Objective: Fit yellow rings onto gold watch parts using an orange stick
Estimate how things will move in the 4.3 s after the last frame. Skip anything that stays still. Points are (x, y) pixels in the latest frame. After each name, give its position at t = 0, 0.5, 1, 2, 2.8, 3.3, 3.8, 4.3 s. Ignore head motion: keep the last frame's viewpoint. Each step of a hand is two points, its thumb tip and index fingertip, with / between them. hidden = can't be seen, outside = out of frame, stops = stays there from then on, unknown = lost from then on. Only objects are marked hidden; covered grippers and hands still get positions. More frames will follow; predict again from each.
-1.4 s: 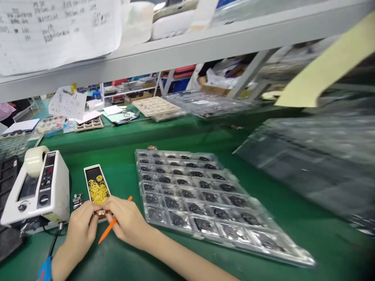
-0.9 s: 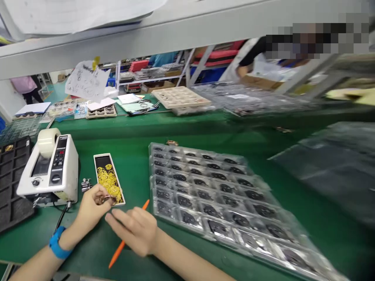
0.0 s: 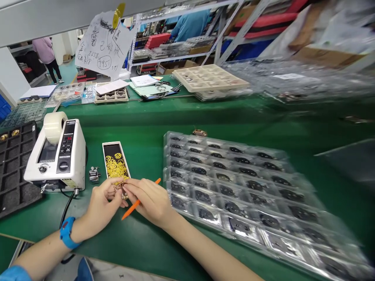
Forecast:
orange stick: (141, 201) (140, 200) (149, 200) (140, 195) (150, 190) (151, 192) (145, 195) (145, 200)
gold watch case: (121, 190) (121, 191) (116, 188) (117, 186) (125, 180) (125, 182) (125, 192) (127, 200)
piece of clear tape: hidden hidden hidden hidden hidden (44, 190) (107, 218) (127, 211)
left hand: (122, 190)/(126, 182) (123, 190)/(126, 183) (122, 182)/(113, 182) (127, 186)/(121, 187) (102, 196)/(105, 183) (43, 190)/(41, 200) (102, 202)/(92, 215) (129, 196)/(115, 207)
right hand: (129, 189)/(124, 187) (128, 190)/(124, 187) (134, 182)/(132, 181) (127, 187)/(133, 200) (132, 180)/(136, 189) (131, 184)/(131, 191) (137, 193)/(134, 196) (139, 200)/(133, 201)

